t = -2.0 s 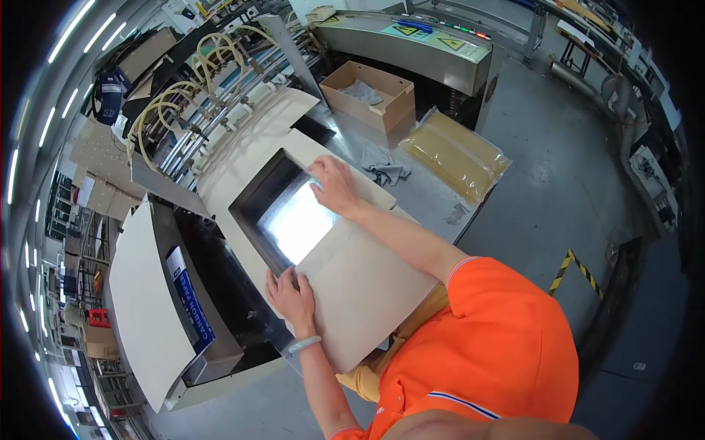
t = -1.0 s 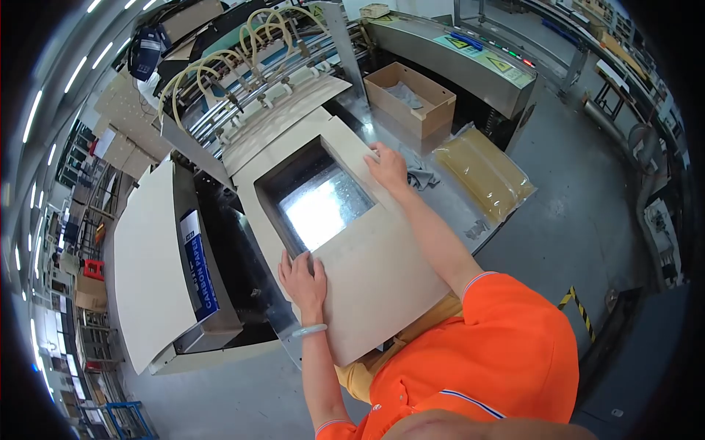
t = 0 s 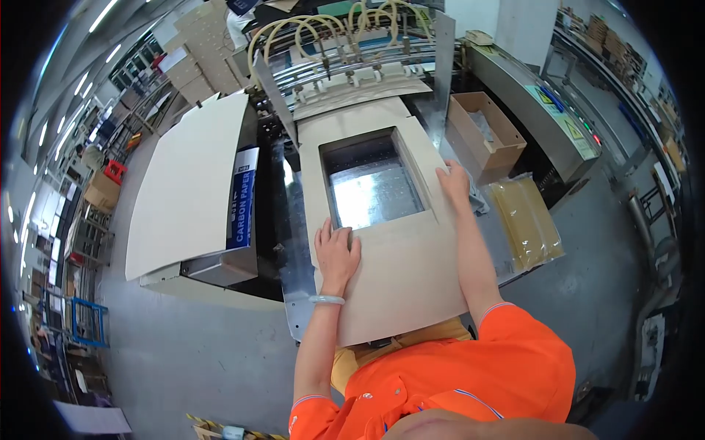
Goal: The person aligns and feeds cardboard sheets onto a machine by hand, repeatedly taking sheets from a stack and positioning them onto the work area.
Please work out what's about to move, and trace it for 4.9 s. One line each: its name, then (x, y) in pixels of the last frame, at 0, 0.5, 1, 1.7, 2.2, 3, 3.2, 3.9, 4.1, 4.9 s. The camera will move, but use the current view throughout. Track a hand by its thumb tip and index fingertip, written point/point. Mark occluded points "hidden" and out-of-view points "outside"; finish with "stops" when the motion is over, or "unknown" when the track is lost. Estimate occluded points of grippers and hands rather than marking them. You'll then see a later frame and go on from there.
cardboard sheet with window cutout: (386, 224) (386, 224) (386, 224) (386, 224) (386, 224) (386, 224) (381, 222) (381, 217) (376, 210) (381, 220)
left hand: (355, 238)/(350, 230) (347, 239)/(340, 225) (333, 240)/(313, 226) (335, 239)/(313, 225) (334, 239)/(314, 225) (334, 241)/(315, 227) (332, 238)/(312, 223) (303, 209)/(303, 207) (298, 201)/(297, 196) (308, 212)/(305, 208)
right hand: (439, 171)/(444, 164) (438, 170)/(444, 163) (439, 170)/(444, 163) (438, 169)/(444, 162) (439, 169)/(444, 161) (438, 170)/(443, 162) (438, 165)/(443, 156) (433, 142)/(436, 135) (427, 136)/(431, 129) (431, 156)/(434, 147)

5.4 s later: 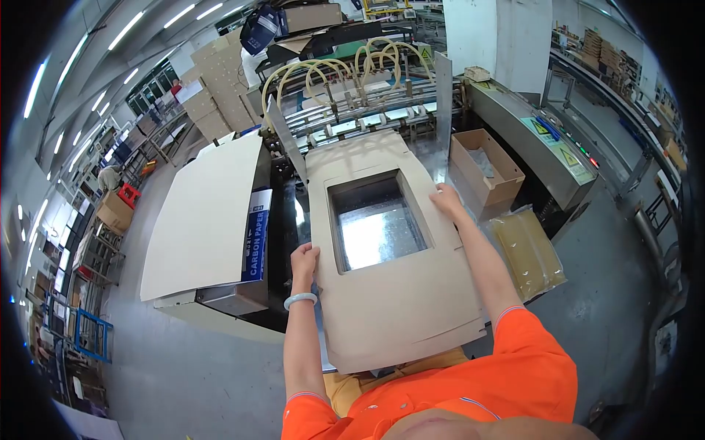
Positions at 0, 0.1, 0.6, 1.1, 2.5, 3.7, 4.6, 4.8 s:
cardboard sheet with window cutout: (386, 261) (386, 259) (381, 246) (379, 241) (380, 225) (371, 197) (364, 176) (364, 170)
left hand: (316, 250)/(315, 247) (313, 246)/(313, 243) (307, 233)/(305, 229) (308, 226)/(305, 223) (295, 269)/(315, 258) (348, 248)/(346, 243) (347, 217)/(344, 221) (344, 213)/(343, 216)
right hand: (431, 195)/(434, 188) (431, 193)/(433, 186) (425, 178)/(428, 171) (422, 176)/(425, 171) (448, 199)/(438, 203) (424, 205)/(415, 203) (410, 210)/(403, 205) (409, 209)/(403, 205)

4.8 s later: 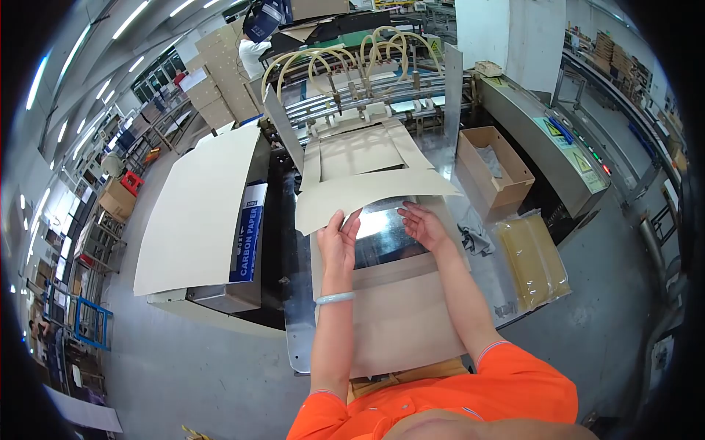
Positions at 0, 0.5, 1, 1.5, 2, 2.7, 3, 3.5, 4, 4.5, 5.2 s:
cardboard sheet with window cutout: (366, 165) (366, 161) (365, 158) (362, 152) (356, 146) stops
plain cardboard sheet: (198, 208) (198, 208) (198, 208) (198, 208) (198, 208) (198, 208) (198, 208) (198, 208) (198, 208) (201, 227) (317, 250)
left hand: (340, 212)/(339, 215) (336, 206)/(338, 203) (335, 201)/(335, 198) (336, 207)/(332, 204) (354, 250)/(344, 238) (374, 288)/(369, 276) (373, 287)/(368, 277) (371, 285)/(366, 278) (369, 283)/(366, 278) (365, 282)/(363, 276) (238, 304)/(261, 289)
right hand: (411, 209)/(405, 204) (409, 210)/(404, 203) (409, 210)/(404, 203) (409, 209)/(403, 204) (404, 212)/(400, 209) (464, 216)/(464, 212) (480, 231)/(479, 230) (388, 197)/(389, 191) (224, 228)/(240, 242) (236, 253)/(244, 254) (415, 216)/(432, 211)

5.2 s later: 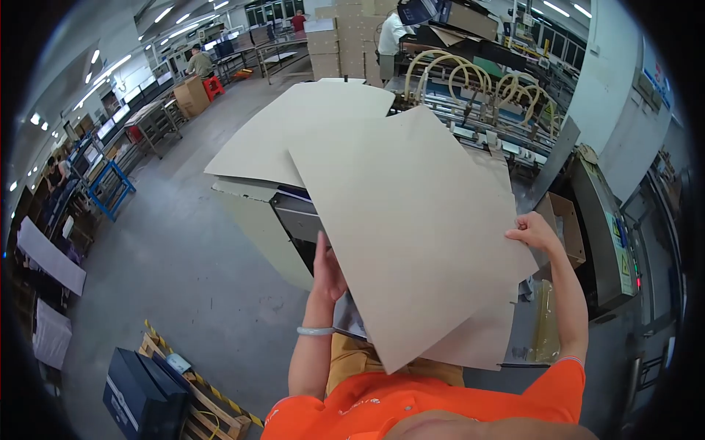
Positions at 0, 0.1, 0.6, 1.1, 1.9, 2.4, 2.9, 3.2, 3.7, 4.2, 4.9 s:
plain cardboard sheet: (410, 225) (424, 226) (464, 253) (472, 227) (490, 219) (489, 216) (488, 218) (489, 218) (491, 216) (492, 209) (490, 200)
left hand: (328, 234)/(350, 233) (340, 234)/(362, 230) (410, 251)/(406, 254) (440, 250)/(442, 251) (437, 268)/(434, 255) (436, 267)/(433, 260) stops
right hand: (509, 236)/(522, 238) (516, 234)/(529, 236) (534, 231)/(542, 226) (493, 284)/(489, 277) (498, 248)/(494, 246) (496, 252)/(490, 253) (490, 257)/(486, 257) (490, 257)/(487, 256) (496, 259)/(492, 256) (505, 246)/(500, 243) (504, 229)/(498, 227)

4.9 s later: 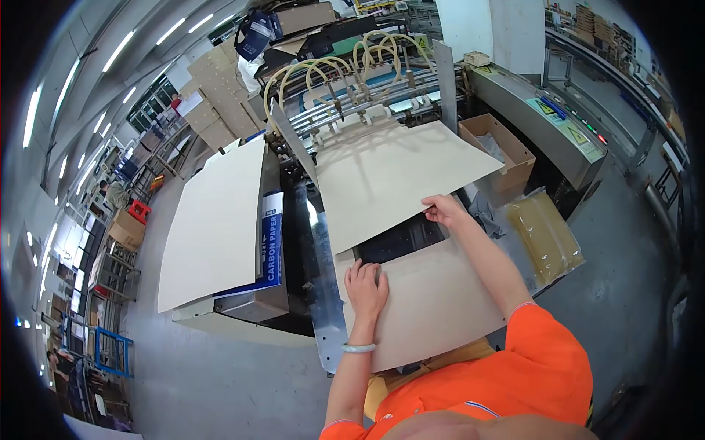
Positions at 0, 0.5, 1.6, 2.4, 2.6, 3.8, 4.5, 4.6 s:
plain cardboard sheet: (397, 178) (392, 172) (388, 157) (384, 151) (383, 149) (383, 143) stops
right hand: (428, 194)/(423, 194) (422, 186)/(416, 188) (404, 164)/(400, 167) (397, 160)/(395, 163) (397, 161)/(395, 165) (419, 202)/(419, 196) (413, 208)/(413, 204) (409, 211)/(409, 207)

